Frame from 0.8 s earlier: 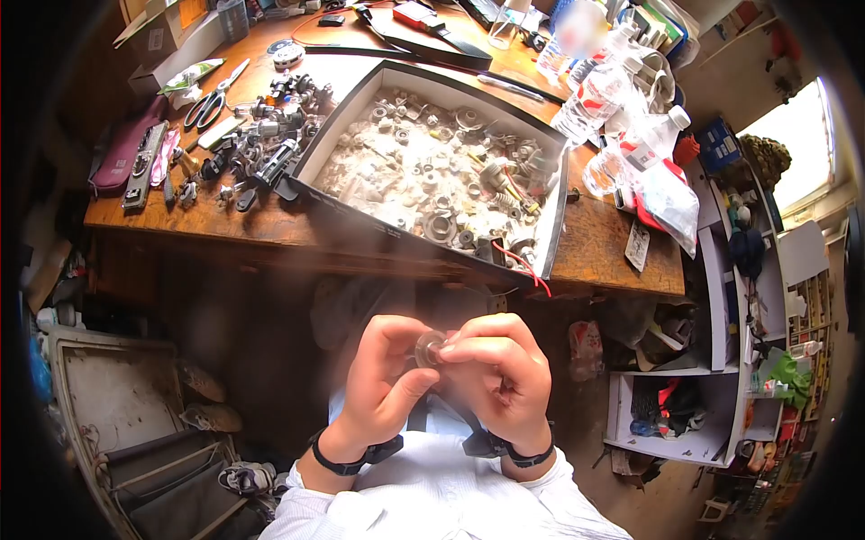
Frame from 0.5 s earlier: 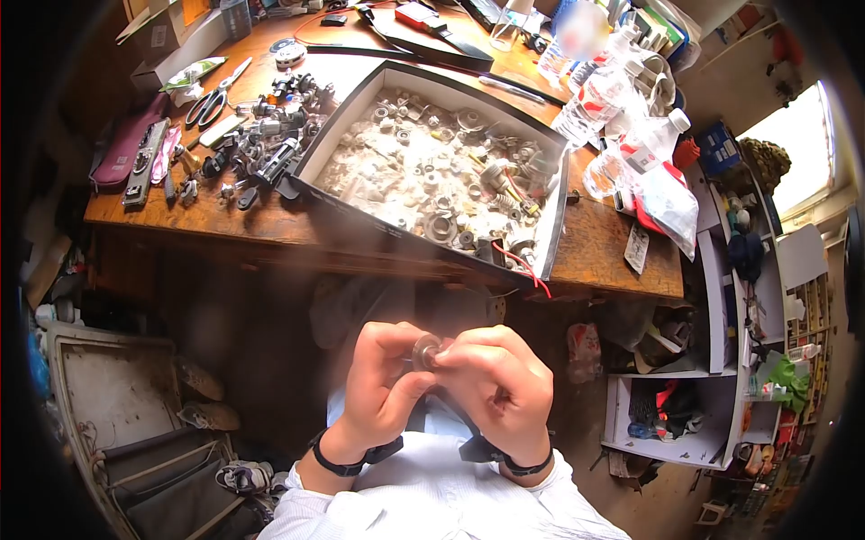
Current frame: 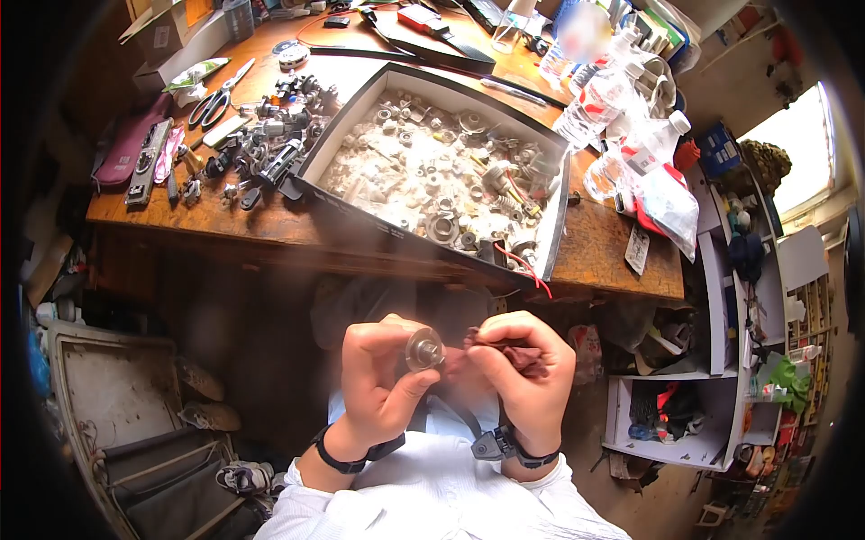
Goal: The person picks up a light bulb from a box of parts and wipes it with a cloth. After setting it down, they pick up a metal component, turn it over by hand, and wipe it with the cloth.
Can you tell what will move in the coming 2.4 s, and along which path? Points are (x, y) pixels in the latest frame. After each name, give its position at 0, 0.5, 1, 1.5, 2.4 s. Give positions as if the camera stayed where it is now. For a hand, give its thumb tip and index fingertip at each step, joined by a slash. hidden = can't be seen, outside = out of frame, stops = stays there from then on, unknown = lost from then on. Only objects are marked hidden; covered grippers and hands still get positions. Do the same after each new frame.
round metal component: (424, 350) (438, 352) (446, 351) (447, 345) (453, 352)
dark red cloth: (514, 356) (501, 346) (497, 352) (490, 355) (526, 364)
left hand: (440, 371)/(409, 336) (452, 371)/(424, 335) (442, 359)/(438, 343) (440, 353)/(443, 341) (448, 365)/(448, 348)
right hand: (476, 350)/(481, 334) (474, 350)/(484, 316) (465, 352)/(477, 323) (461, 344)/(468, 329) (489, 356)/(499, 336)

